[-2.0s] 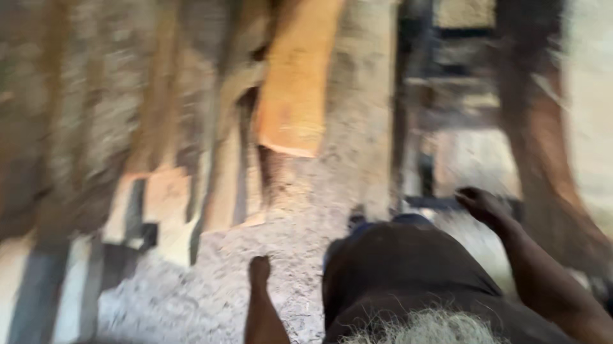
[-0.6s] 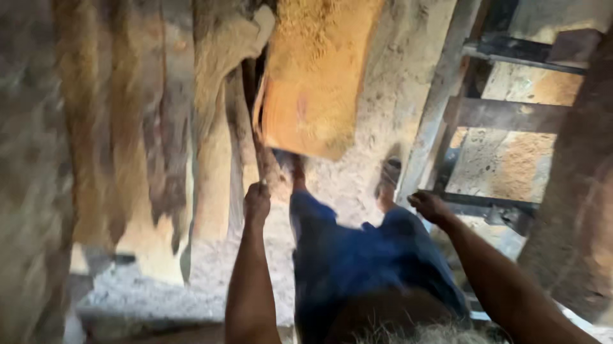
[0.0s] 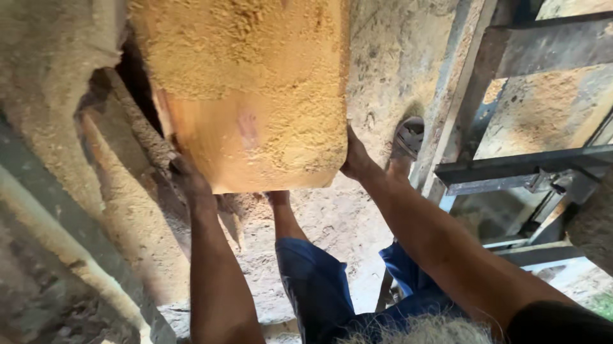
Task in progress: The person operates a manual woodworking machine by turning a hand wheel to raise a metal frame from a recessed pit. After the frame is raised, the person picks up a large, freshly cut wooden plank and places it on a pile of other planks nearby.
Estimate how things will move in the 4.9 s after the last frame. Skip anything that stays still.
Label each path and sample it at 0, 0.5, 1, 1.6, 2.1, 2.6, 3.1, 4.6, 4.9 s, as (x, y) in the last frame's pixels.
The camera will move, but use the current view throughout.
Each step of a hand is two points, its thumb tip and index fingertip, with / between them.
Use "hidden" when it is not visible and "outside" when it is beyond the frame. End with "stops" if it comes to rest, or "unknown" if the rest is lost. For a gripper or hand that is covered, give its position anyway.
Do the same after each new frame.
wide yellow sawdust-covered plank: (247, 72) (261, 65) (361, 56) (354, 44) (350, 60) (459, 45) outside hidden hidden
left hand: (176, 149)/(177, 145) (196, 155)/(195, 153) (303, 159)/(286, 153) (289, 152)/(301, 131) (303, 129)/(317, 111) (341, 162)/(357, 141) (391, 284)/(421, 249) outside/(295, 313) outside
right hand: (343, 121)/(318, 123) (359, 118)/(337, 117) (435, 84)/(415, 82) (418, 75)/(399, 74) (417, 70)/(396, 72) (474, 127)/(451, 124) (581, 243)/(572, 219) (551, 294)/(524, 261) outside

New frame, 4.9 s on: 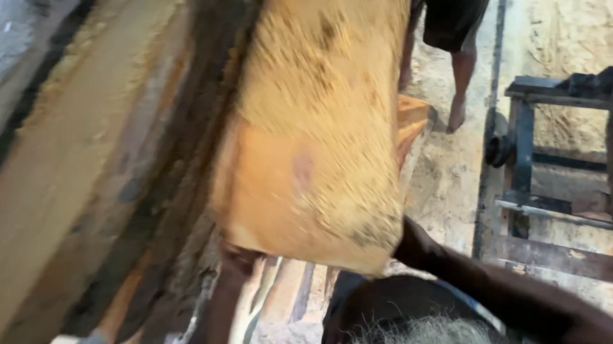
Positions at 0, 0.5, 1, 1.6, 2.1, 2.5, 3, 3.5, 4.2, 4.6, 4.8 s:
wide yellow sawdust-covered plank: (321, 105) (28, 140) (28, 140) hidden hidden hidden hidden hidden hidden hidden hidden
left hand: (269, 235)/(270, 225) outside (338, 304)/(335, 308) (359, 308)/(353, 314) (361, 341)/outside (367, 340)/outside (365, 320)/(358, 325) (365, 338)/(357, 342) outside (336, 316)/(333, 319) (344, 314)/(338, 317)
right hand: (392, 226)/(377, 214) (208, 252)/(219, 247) (457, 241)/(457, 239) (535, 281)/(535, 288) (513, 253)/(515, 260) (514, 263)/(516, 268) (518, 270)/(518, 273) (512, 272)/(509, 274) (512, 271)/(515, 279) (490, 292)/(494, 302) (482, 293)/(485, 303)

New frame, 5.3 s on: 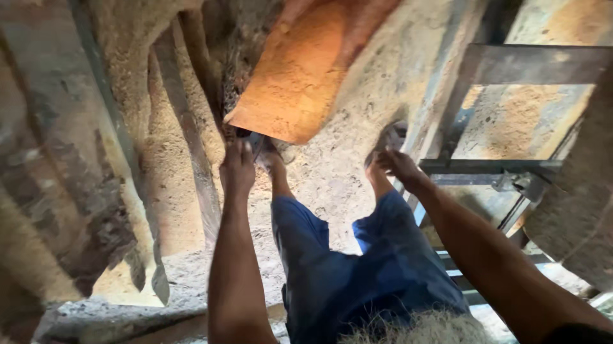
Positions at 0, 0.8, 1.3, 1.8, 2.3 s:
orange hourglass-shaped wood slab: (306, 57) (317, 70) (334, 77) (496, 87) (444, 59)
left hand: (247, 146)/(242, 141) (225, 58)/(218, 48) (252, 84)/(249, 71) (350, 155)/(350, 152) (272, 198)/(286, 201)
right hand: (387, 147)/(378, 156) (340, 104)/(331, 100) (360, 120)/(355, 114) (499, 190)/(472, 190) (460, 200)/(427, 207)

